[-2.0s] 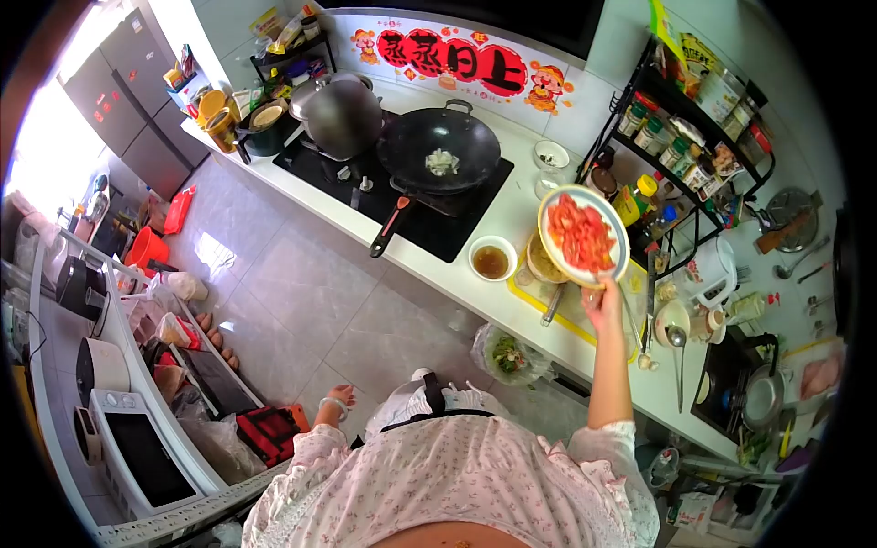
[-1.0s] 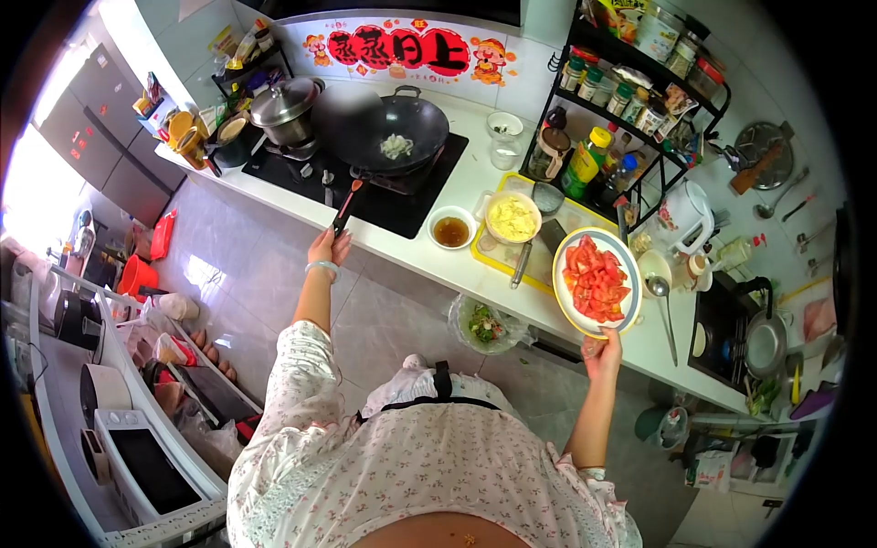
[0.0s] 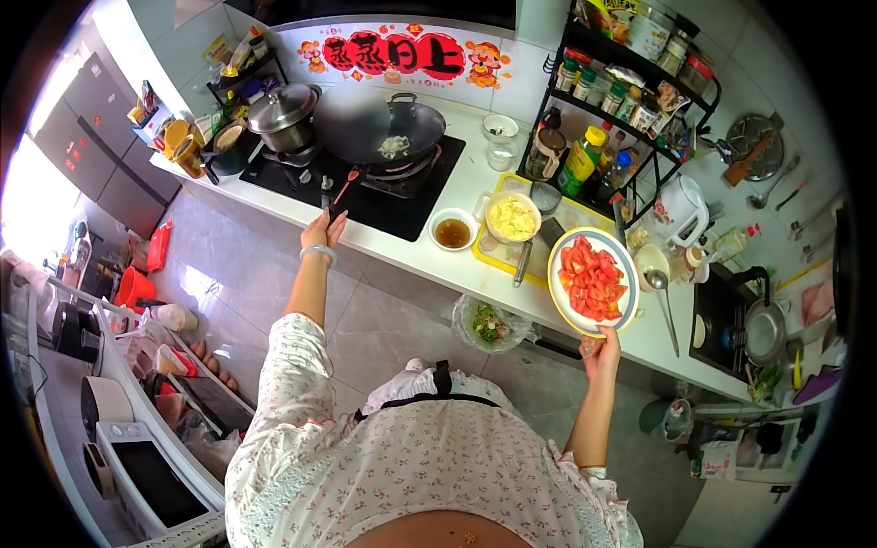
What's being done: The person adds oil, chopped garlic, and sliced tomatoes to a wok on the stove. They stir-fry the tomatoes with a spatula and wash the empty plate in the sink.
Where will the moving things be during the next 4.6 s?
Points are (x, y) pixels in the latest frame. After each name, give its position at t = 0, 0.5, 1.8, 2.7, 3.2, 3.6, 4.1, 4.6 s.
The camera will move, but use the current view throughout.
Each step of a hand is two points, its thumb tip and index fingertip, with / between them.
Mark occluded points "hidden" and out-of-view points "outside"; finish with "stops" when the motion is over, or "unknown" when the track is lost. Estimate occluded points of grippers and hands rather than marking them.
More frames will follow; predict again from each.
white plate with yellow and blue rim: (593, 282) (590, 285) (578, 276) (560, 234) (450, 132) (438, 120) (427, 91) (491, 139)
sliced tomatoes: (591, 279) (588, 282) (575, 276) (562, 236) (458, 140) (442, 130) (385, 143) (385, 143)
left hand: (312, 191)/(318, 190) (322, 205)/(326, 204) (322, 203)/(326, 202) (325, 210)/(332, 210) (280, 316)/(288, 321) (290, 406)/(296, 413) (303, 406)/(309, 414) (335, 408)/(337, 413)
right hand: (592, 307)/(588, 323) (590, 308)/(580, 315) (581, 301)/(570, 300) (573, 255)/(567, 257) (469, 134)/(466, 137) (447, 93)/(443, 102) (429, 66)/(435, 65) (510, 142)/(504, 147)

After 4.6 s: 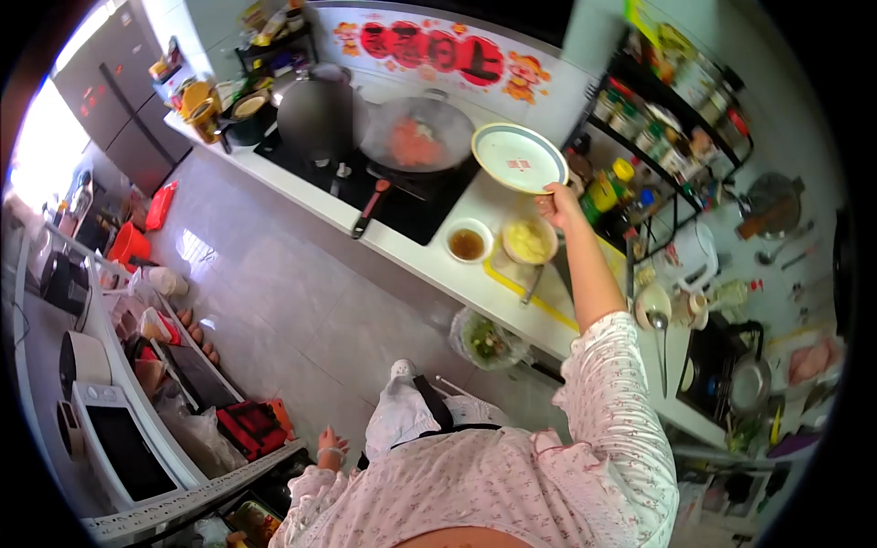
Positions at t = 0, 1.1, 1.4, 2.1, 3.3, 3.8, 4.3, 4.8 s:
white plate with yellow and blue rim: (519, 159) (643, 387) (654, 373) stops
metal spatula: (536, 278) (536, 278) (536, 278) (540, 253) (496, 162) (445, 145) (442, 114) (431, 149)
left hand: (314, 404)/(316, 409) (378, 376)/(366, 374) (368, 390)/(357, 390) (347, 430)/(342, 431) (330, 376)/(326, 377) (259, 392)/(264, 396) (270, 368)/(275, 374) (277, 373)/(280, 378)
right hand: (536, 165)/(529, 168) (621, 386)/(611, 386) (602, 380)/(590, 380) (502, 265)/(516, 265) (520, 184)/(521, 186) (449, 131)/(454, 139) (441, 108)/(449, 114) (460, 133)/(457, 132)

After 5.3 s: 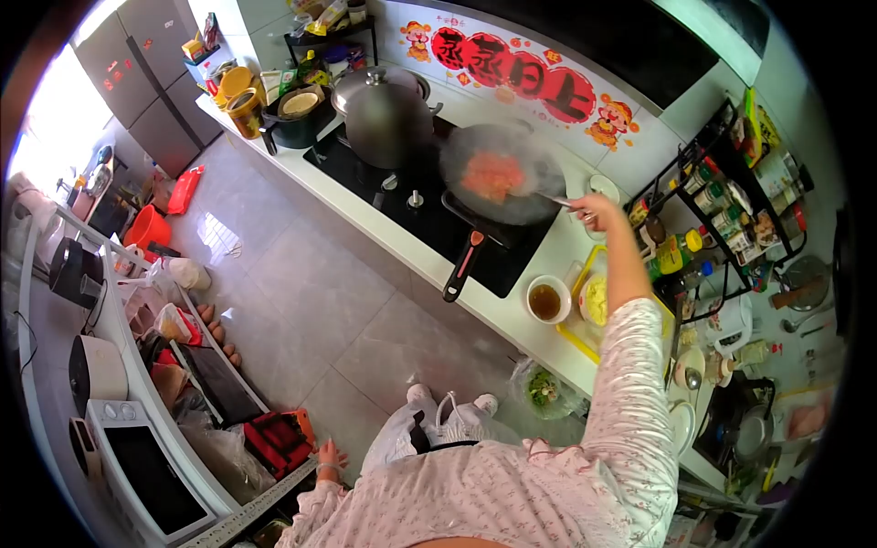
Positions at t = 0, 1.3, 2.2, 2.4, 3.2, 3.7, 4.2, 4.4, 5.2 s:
metal spatula: (552, 197) (558, 202) (532, 186) (578, 190) (557, 202) (578, 193) (577, 182) (561, 201) (573, 199)
right hand: (559, 181)/(559, 189) (568, 181)/(569, 191) (551, 173)/(551, 184) (587, 166)/(592, 177) (564, 176)/(566, 188) (584, 164)/(591, 172) (596, 160)/(605, 168) (572, 177)/(574, 187) (572, 178)/(579, 184)

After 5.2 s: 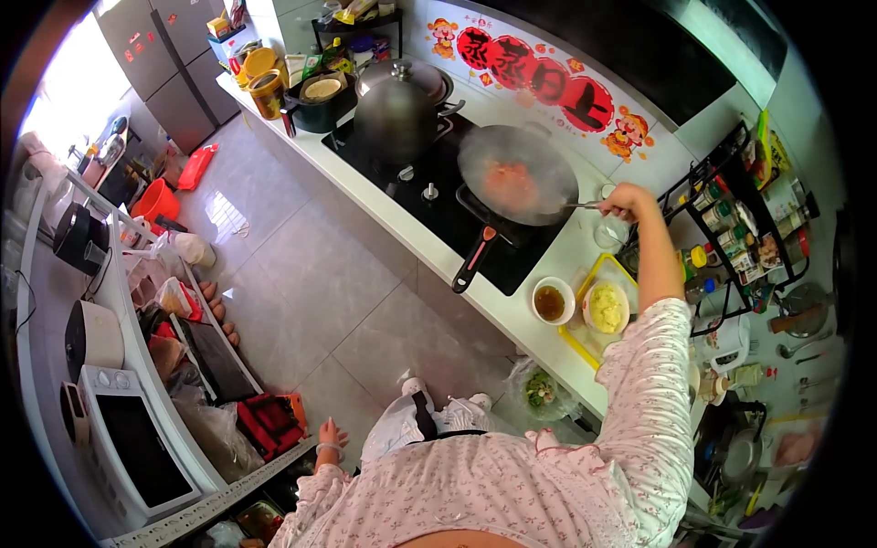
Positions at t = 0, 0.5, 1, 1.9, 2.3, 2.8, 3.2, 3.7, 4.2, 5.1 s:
metal spatula: (582, 205) (595, 201) (576, 187) (556, 203) (568, 228) (568, 235) (520, 195) (555, 220) (550, 204) (577, 195)
left hand: (317, 397)/(319, 400) (318, 399)/(318, 403) (318, 396)/(319, 400) (341, 345)/(335, 341) (420, 189)/(422, 169) (426, 166)/(419, 167) (377, 213)/(365, 194) (309, 395)/(300, 390) (325, 427)/(318, 426) (323, 421)/(315, 419)
right hand: (583, 185)/(590, 192) (602, 183)/(609, 189) (588, 174)/(595, 183) (560, 193)/(555, 187) (582, 239)/(586, 222) (584, 259)/(590, 242) (531, 195)/(532, 180) (569, 213)/(569, 211) (551, 182)/(552, 192) (586, 177)/(592, 187)

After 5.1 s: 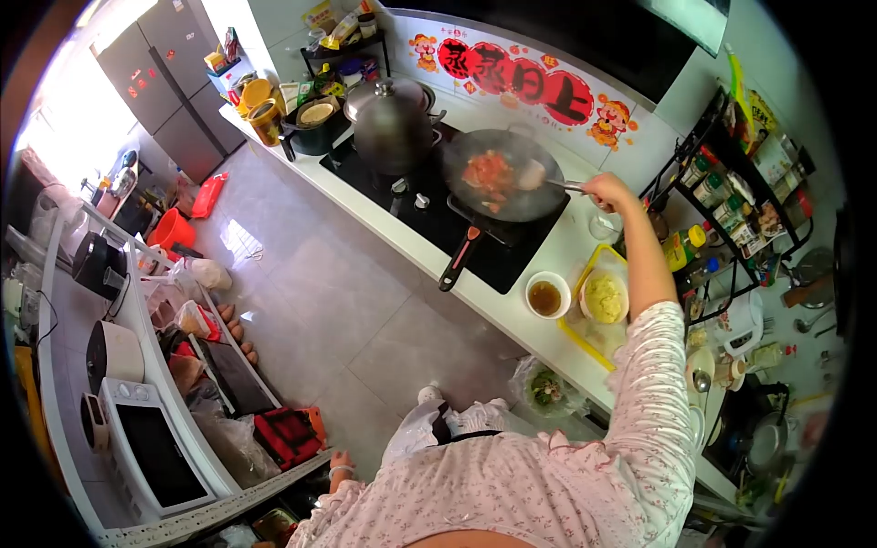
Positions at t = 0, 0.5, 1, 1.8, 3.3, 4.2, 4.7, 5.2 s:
white plate with yellow and blue rim: (695, 427) (695, 427) (695, 427) (695, 427) (695, 427) (695, 427) (695, 427) (690, 456)
metal spatula: (562, 184) (531, 175) (526, 189) (529, 179) (535, 212) (525, 245) hidden hidden
left hand: (335, 427)/(329, 425) (336, 427)/(329, 425) (336, 415)/(329, 412) (337, 400)/(331, 398) (338, 394)/(336, 393) (391, 366)/(387, 359) (626, 432)/(619, 431) (651, 419)/(647, 416)
right hand: (568, 165)/(575, 175) (555, 165)/(556, 172) (533, 170)/(532, 181) (533, 173)/(540, 177) (537, 201)/(547, 202) (552, 292)/(562, 289) (589, 513)/(588, 508) (651, 504)/(650, 499)

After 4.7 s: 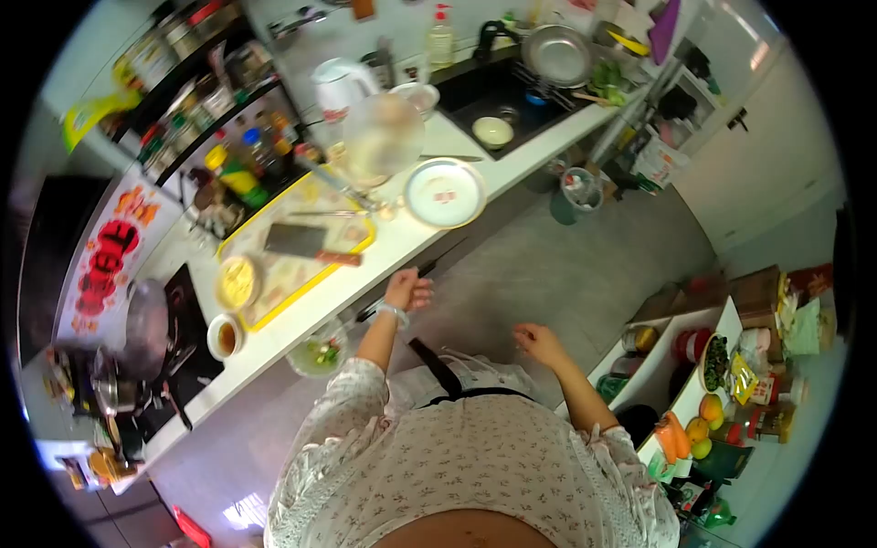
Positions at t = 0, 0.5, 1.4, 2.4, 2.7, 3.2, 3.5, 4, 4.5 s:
white plate with yellow and blue rim: (445, 193) (456, 177) (543, 44) (536, 43) (537, 41) (538, 49) (541, 80) (478, 178) (327, 273)
black faucet lever: (504, 27) (504, 27) (509, 9) (511, 4) stops
left hand: (398, 252)/(402, 255) (417, 204)/(418, 205) (517, 86)/(514, 88) (518, 86)/(514, 86) (521, 84)/(518, 84) (525, 100)/(518, 101) (528, 139)/(520, 141) (475, 253)/(461, 251) (427, 424)/(427, 418)
right hand: (501, 318)/(500, 313) (552, 218)/(546, 216) (489, 16)/(492, 30) (480, 14)/(484, 25) (482, 15)/(486, 27) (528, 58)/(517, 67) (533, 103)/(514, 103) (463, 171)/(442, 171) (341, 243)/(322, 246)

